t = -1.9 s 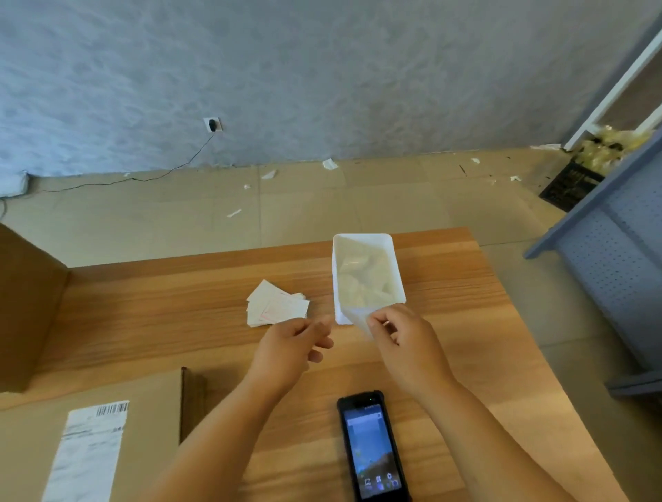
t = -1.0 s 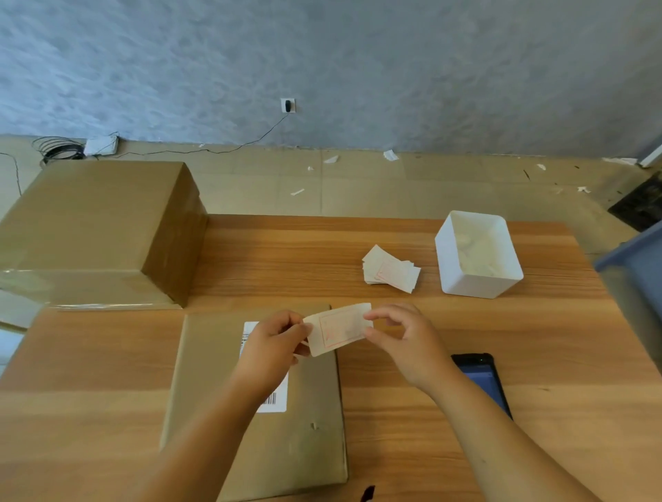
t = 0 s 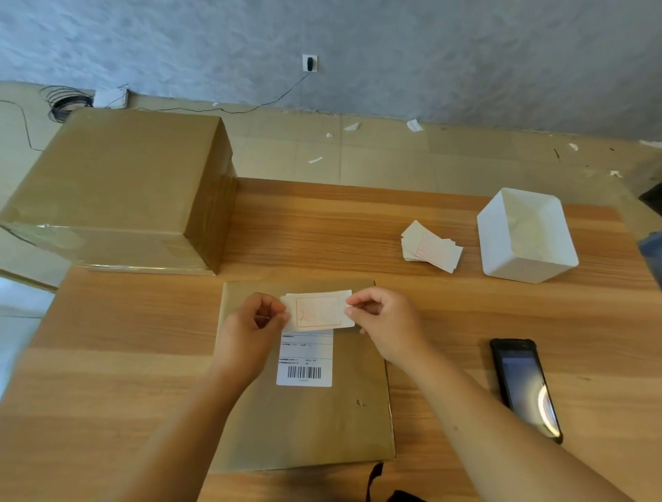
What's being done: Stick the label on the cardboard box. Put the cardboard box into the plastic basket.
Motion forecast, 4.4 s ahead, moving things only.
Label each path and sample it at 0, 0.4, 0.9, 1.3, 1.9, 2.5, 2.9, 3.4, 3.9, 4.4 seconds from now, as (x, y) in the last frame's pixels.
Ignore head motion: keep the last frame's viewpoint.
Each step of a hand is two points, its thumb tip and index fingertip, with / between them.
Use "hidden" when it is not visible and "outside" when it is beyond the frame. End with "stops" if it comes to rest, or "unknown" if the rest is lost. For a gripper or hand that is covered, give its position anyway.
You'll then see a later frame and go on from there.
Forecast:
white label with red stamp: (319, 311) (252, 310) (247, 297) (247, 302) (261, 400) (242, 459) (243, 459) (238, 458) (251, 465) (251, 465)
left hand: (282, 314)/(282, 314) (224, 311)/(225, 304) (223, 297)/(228, 292) (225, 303)/(229, 297) (234, 393)/(238, 387) (212, 438)/(217, 427) (210, 438)/(217, 424) (235, 448)/(231, 415) (211, 423)/(197, 397) (223, 438)/(227, 418)
right hand: (345, 307)/(344, 302) (285, 304)/(283, 302) (285, 293)/(280, 290) (287, 299)/(284, 296) (301, 391)/(302, 389) (279, 434)/(280, 439) (280, 429)/(280, 435) (263, 442)/(264, 401) (366, 416)/(377, 386) (388, 381)/(393, 374)

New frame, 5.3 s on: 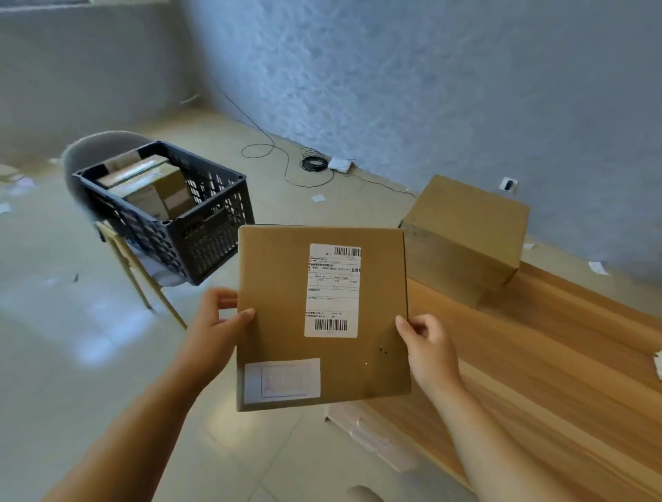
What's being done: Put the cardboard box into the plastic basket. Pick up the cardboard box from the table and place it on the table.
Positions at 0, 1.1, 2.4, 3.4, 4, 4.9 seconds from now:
cardboard box with centered shipping label: (323, 316) (170, 127) (163, 188) (148, 171) (148, 171) hidden
white label with red stamp: (282, 381) (153, 152) hidden (149, 190) hidden hidden
left hand: (250, 300)/(243, 293) (102, 107)/(110, 119) (139, 193)/(130, 198) (128, 169)/(123, 175) (186, 161)/(183, 163) (349, 289)/(349, 284)
right hand: (397, 316)/(400, 326) (215, 92)/(216, 116) (191, 173)/(190, 175) (181, 148)/(188, 151) (238, 163)/(251, 167) (424, 338)/(446, 346)

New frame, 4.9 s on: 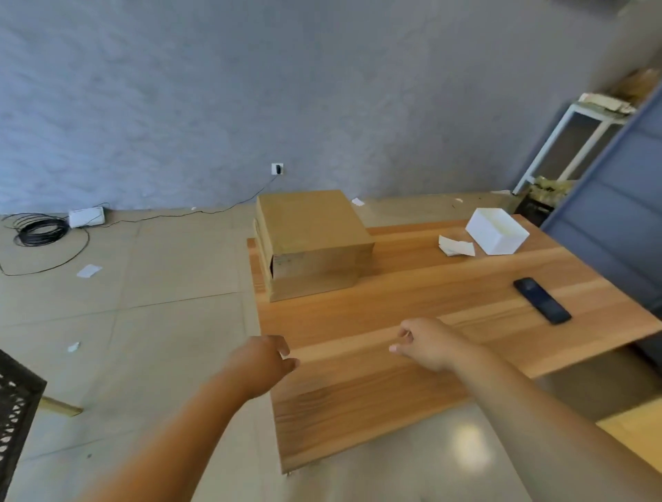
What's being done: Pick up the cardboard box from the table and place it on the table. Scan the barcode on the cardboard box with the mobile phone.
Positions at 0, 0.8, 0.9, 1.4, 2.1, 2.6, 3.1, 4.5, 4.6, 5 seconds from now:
cardboard box with corner shipping label: (312, 230) (303, 243) (302, 243) (348, 212) (427, 307) (427, 314) (443, 307) (459, 300) stops
black mobile phone: (542, 300) (542, 300) (542, 300) (542, 300) (542, 300) (542, 300) (542, 300) (529, 295) (524, 285) (494, 256)
left hand: (300, 356)/(289, 350) (293, 277)/(272, 260) (293, 276)/(276, 259) (355, 213)/(329, 193) (411, 267)/(379, 256) (420, 299)/(384, 279) (437, 312)/(424, 312) (489, 287)/(479, 280) (481, 288)/(473, 283) (454, 312)/(427, 293)
right hand: (388, 344)/(397, 335) (362, 267)/(369, 247) (361, 266)/(361, 248) (426, 185)/(419, 169) (458, 252)/(450, 243) (482, 303)/(466, 266) (472, 268)/(467, 258) (522, 301)/(535, 292) (518, 293)/(529, 279) (508, 273)/(496, 243)

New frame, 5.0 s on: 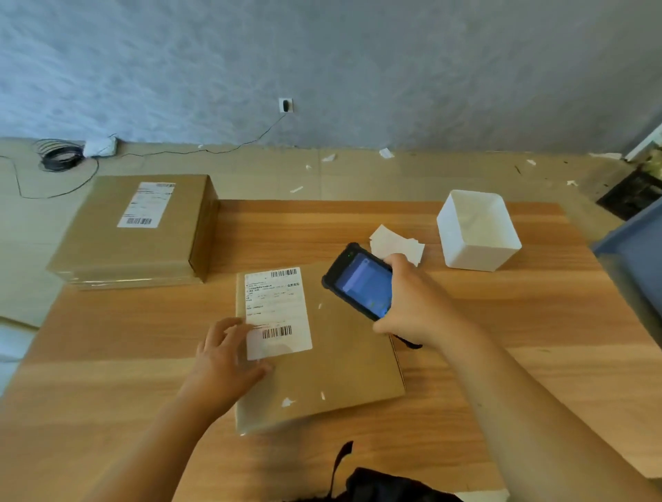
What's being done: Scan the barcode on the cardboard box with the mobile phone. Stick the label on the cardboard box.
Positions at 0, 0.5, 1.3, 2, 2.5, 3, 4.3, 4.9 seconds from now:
black mobile phone: (370, 290) (317, 341) (364, 350) (486, 356) stops
white label with red stamp: hidden hidden hidden hidden (409, 246) (396, 245) (391, 255) (364, 266)
left hand: (269, 369)/(252, 326) (263, 373)/(236, 317) (269, 355)/(259, 324) (376, 318)/(375, 312) (354, 298)/(349, 290) (346, 293)/(329, 266) (343, 274)/(353, 273) (333, 272)/(340, 274)
right hand: (372, 328)/(381, 268) (370, 362)/(348, 315) (363, 382)/(393, 336) (456, 373)/(496, 350) (426, 280)/(440, 268) (400, 255)/(408, 241) (390, 251)/(386, 245) (371, 253)/(369, 235)

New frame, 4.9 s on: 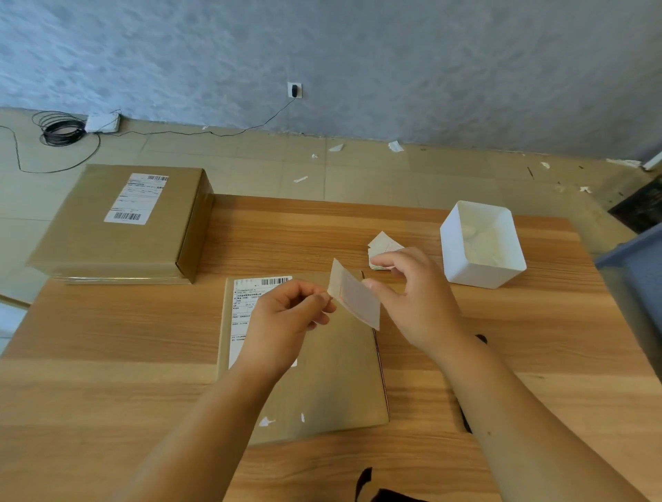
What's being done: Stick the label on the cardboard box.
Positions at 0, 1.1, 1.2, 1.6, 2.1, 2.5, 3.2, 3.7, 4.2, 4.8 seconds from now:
white label with red stamp: (355, 295) (368, 284) (380, 286) (451, 306) (559, 285) (571, 291) (454, 292) (378, 294) (331, 315) (335, 291)
label backing paper: hidden (310, 289) (308, 294) (354, 276) (514, 231) (502, 241) hidden hidden hidden hidden
left hand: (323, 296)/(329, 302) (272, 295)/(277, 300) (261, 294)/(268, 298) (347, 268)/(350, 276) (504, 228)/(506, 233) (496, 241)/(484, 243) (434, 271)/(443, 292) (342, 286)/(350, 295) (299, 315)/(297, 318) (306, 288)/(310, 283)
right hand: (365, 277)/(364, 257) (401, 277)/(389, 282) (420, 279)/(408, 284) (466, 293)/(463, 305) (570, 281)/(568, 289) (581, 286)/(579, 295) (460, 292)/(453, 293) (394, 304)/(398, 291) (360, 309)/(355, 302) (360, 289)/(355, 284)

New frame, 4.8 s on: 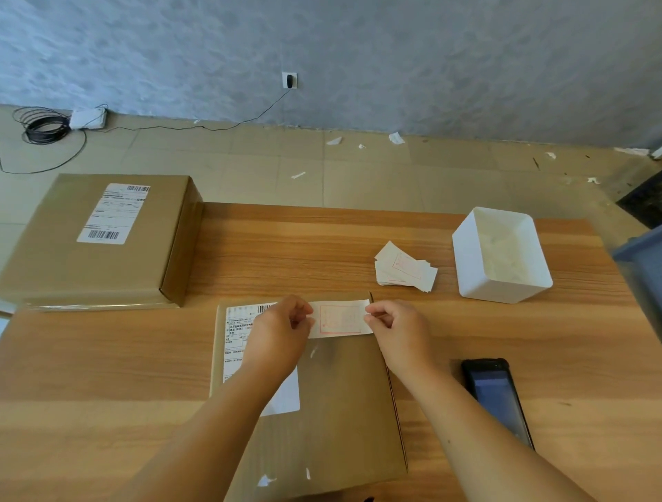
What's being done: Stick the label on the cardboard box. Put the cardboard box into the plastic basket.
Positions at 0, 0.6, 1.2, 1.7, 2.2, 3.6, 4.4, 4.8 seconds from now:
cardboard box with corner shipping label: (310, 398) (310, 398) (310, 398) (310, 398) (300, 403) hidden hidden outside
white label with red stamp: (340, 319) (337, 319) (336, 319) (337, 318) (337, 318) outside outside outside
left hand: (307, 316)/(312, 313) (305, 320)/(308, 312) (322, 329)/(314, 303) (290, 333)/(282, 308) (239, 383)/(212, 366) unknown
right hand: (368, 315)/(363, 308) (364, 312)/(360, 310) (344, 321)/(344, 294) (383, 324)/(380, 301) (371, 364)/(378, 356) outside outside outside

